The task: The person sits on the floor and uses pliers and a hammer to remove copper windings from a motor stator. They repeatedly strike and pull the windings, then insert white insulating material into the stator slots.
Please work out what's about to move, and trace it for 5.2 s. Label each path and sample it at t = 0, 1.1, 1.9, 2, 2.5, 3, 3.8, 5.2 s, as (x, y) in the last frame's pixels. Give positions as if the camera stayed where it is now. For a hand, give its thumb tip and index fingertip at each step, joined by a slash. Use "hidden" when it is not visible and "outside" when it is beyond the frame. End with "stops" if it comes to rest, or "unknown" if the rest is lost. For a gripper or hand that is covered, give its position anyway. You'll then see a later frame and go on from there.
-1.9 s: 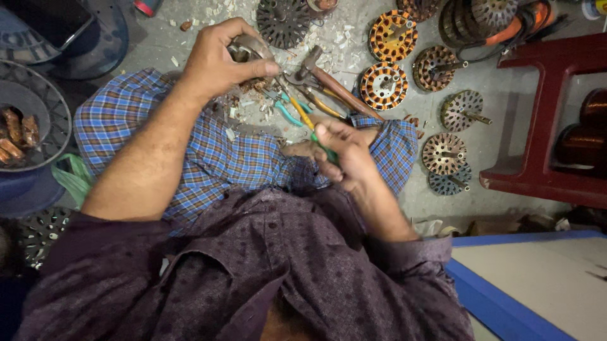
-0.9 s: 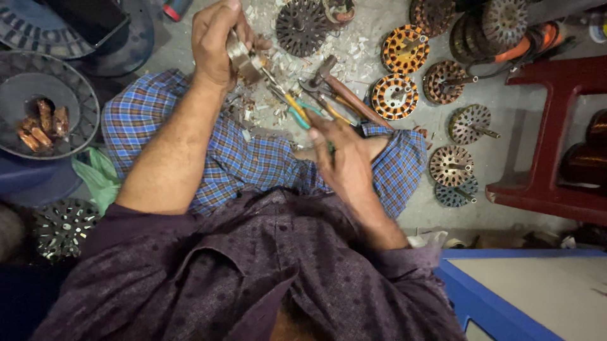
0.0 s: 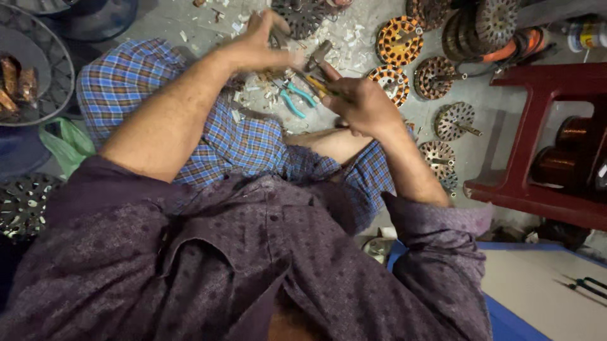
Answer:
ring-shaped motor stator with copper windings: (277, 43) (265, 48) (268, 54) (269, 53) (280, 56) (271, 44) (231, 44) (235, 30)
green and yellow screwdriver: (322, 88) (300, 51) (306, 61) (311, 64) (323, 93) (331, 104) (311, 104) (294, 108)
left hand: (297, 65)/(283, 28) (265, 74)/(264, 29) (270, 75)/(271, 28) (270, 80)/(271, 25) (279, 85)/(283, 51) (291, 59)/(280, 42) (250, 33)/(239, 30) (254, 50)/(231, 6)
right hand: (327, 103)/(326, 93) (313, 61)/(318, 61) (319, 81)/(318, 70) (320, 81)/(318, 65) (333, 104)/(327, 98) (343, 112)/(328, 103) (324, 113)/(312, 102) (310, 115)/(301, 105)

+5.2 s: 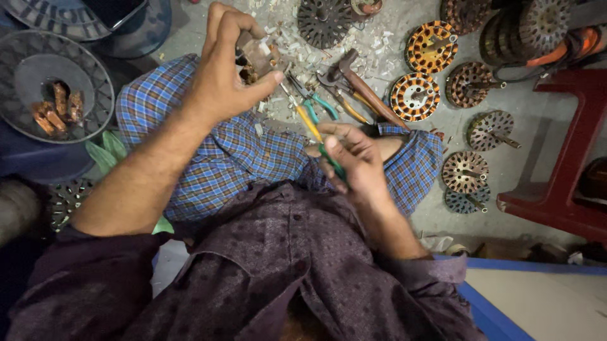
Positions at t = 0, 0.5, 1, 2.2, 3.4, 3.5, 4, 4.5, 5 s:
ring-shaped motor stator with copper windings: (256, 59) (234, 57) (253, 62) (278, 54) (298, 99) (296, 84) (295, 97) (294, 101) (290, 81)
green and yellow screwdriver: (314, 131) (303, 135) (323, 129) (288, 124) stops
teal-handled pliers: (312, 99) (312, 99) (312, 99) (342, 109) (316, 172) (326, 156) (325, 156) (320, 163) (313, 156)
left hand: (275, 77)/(253, 36) (254, 61)/(245, 50) (262, 33)/(256, 39) (258, 14)/(282, 24) (303, 80)/(313, 92) (297, 54)/(310, 67) (309, 67)/(311, 80) (317, 87)/(318, 96) (293, 47)/(299, 55)
right hand: (331, 140)/(322, 128) (319, 141)/(305, 130) (333, 139)/(323, 138) (329, 128)/(325, 128) (331, 175)/(319, 201) (333, 179)/(316, 189) (332, 160)/(310, 170) (315, 176)/(306, 190) (304, 168)/(288, 169)

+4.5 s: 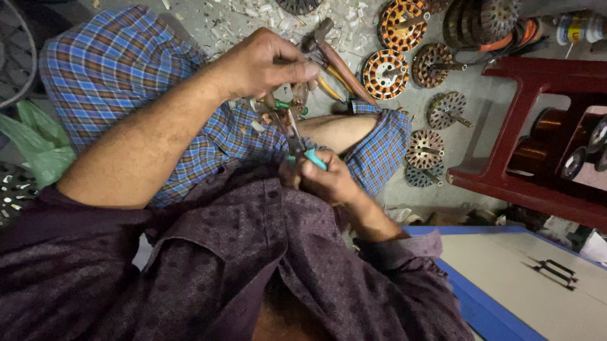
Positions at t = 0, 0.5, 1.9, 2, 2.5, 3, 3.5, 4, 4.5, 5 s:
ring-shaped motor stator with copper windings: (285, 87) (284, 65) (291, 73) (286, 78) (293, 92) (292, 93) (286, 71) (293, 82) (300, 69) (289, 59)
teal-handled pliers: (300, 150) (292, 144) (319, 142) (334, 141) (326, 122) (329, 129) (330, 128) (318, 123) (326, 122) (314, 106)
left hand: (312, 74)/(309, 82) (292, 28)/(293, 35) (307, 56)/(293, 50) (306, 62)/(295, 53) (312, 91)/(299, 74) (311, 92)/(294, 87) (298, 38)/(290, 43) (305, 66)/(291, 57) (312, 61)/(310, 46) (296, 37)/(295, 30)
right hand: (306, 167)/(295, 182) (297, 160)/(275, 160) (321, 167)/(304, 162) (325, 154)/(320, 136) (341, 120)/(343, 109) (345, 142)/(343, 127) (324, 142)/(328, 119) (316, 141)/(320, 121) (310, 129)/(316, 118) (301, 122)/(312, 103)

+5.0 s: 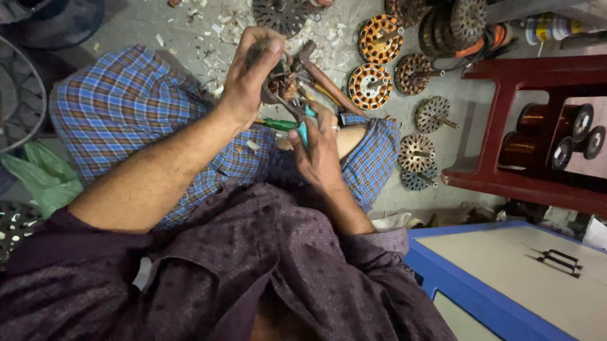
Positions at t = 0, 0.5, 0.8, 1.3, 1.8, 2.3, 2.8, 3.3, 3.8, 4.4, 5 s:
ring-shaped motor stator with copper windings: (273, 74) (268, 73) (274, 71) (272, 75) (275, 79) (272, 91) (276, 107) (278, 109) (279, 113) (279, 95) (284, 106)
teal-handled pliers: (301, 116) (300, 110) (306, 116) (308, 117) (309, 116) (322, 110) (310, 127) (310, 125) (310, 137) (327, 129) (313, 129)
left hand: (278, 54)/(277, 48) (265, 41)/(264, 34) (275, 56)/(275, 40) (263, 47)/(272, 41) (266, 52)/(272, 52) (265, 42)/(286, 55) (285, 61)/(298, 80) (285, 63)/(298, 85) (288, 75)/(299, 99) (272, 51)/(290, 63) (283, 70)/(298, 84)
right hand: (290, 132)/(299, 113) (293, 121)/(302, 105) (294, 128)/(301, 103) (301, 134)/(303, 112) (305, 124)/(313, 115) (331, 115)/(330, 105) (314, 139)/(310, 116) (311, 133)/(312, 114) (303, 149)/(311, 137) (314, 141)/(322, 119) (315, 135)/(320, 117)

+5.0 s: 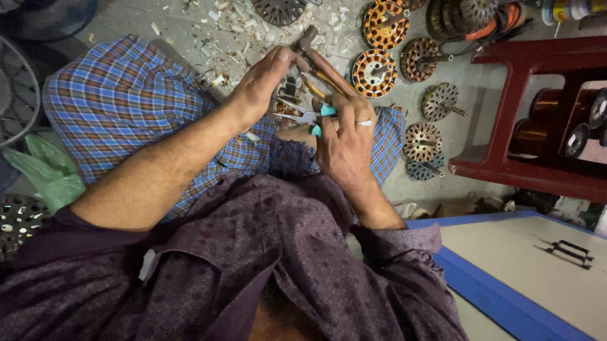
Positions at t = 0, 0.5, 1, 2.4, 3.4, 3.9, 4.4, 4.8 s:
ring-shaped motor stator with copper windings: (285, 93) (280, 87) (277, 70) (285, 84) (273, 74) (281, 82) (273, 68) (265, 41)
teal-handled pliers: (315, 117) (315, 119) (345, 116) (331, 104) (334, 105) (327, 115) (336, 106) (309, 95)
left hand: (281, 53)/(300, 70) (274, 50)/(294, 61) (264, 43)/(295, 41) (283, 93)/(292, 53) (249, 42)/(280, 38) (268, 58)/(285, 49) (252, 32)/(276, 28) (234, 11)/(240, 5)
right hand: (318, 123)/(322, 103) (306, 133)/(317, 122) (325, 124)/(335, 109) (317, 124)/(327, 104) (324, 117)/(332, 96) (298, 130)/(322, 117) (319, 122)/(329, 105) (295, 108)/(310, 100)

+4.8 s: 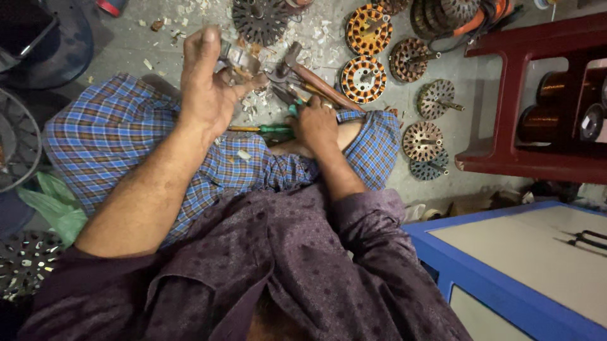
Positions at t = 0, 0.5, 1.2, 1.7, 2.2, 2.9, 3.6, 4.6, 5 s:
ring-shaped motor stator with copper windings: (241, 62) (221, 45) (222, 45) (247, 52) (230, 67) (244, 66) (230, 67) (220, 50) (201, 34)
green and yellow screwdriver: (261, 129) (258, 132) (305, 106) (314, 105) (312, 120) (305, 127) (309, 120) (255, 112) (237, 102)
left hand: (206, 39)/(215, 32) (209, 26)/(227, 31) (209, 22)/(217, 15) (242, 45)/(242, 29) (259, 97)/(229, 49) (269, 91)/(239, 57) (258, 76)/(226, 60) (249, 58)/(210, 45) (232, 38)/(190, 24)
right hand: (288, 119)/(302, 110) (268, 135)/(266, 122) (311, 122)/(319, 103) (325, 117)/(322, 108) (329, 136)/(315, 115) (315, 138)/(307, 118) (323, 128)/(309, 114) (256, 127)/(259, 111) (233, 115)/(238, 100)

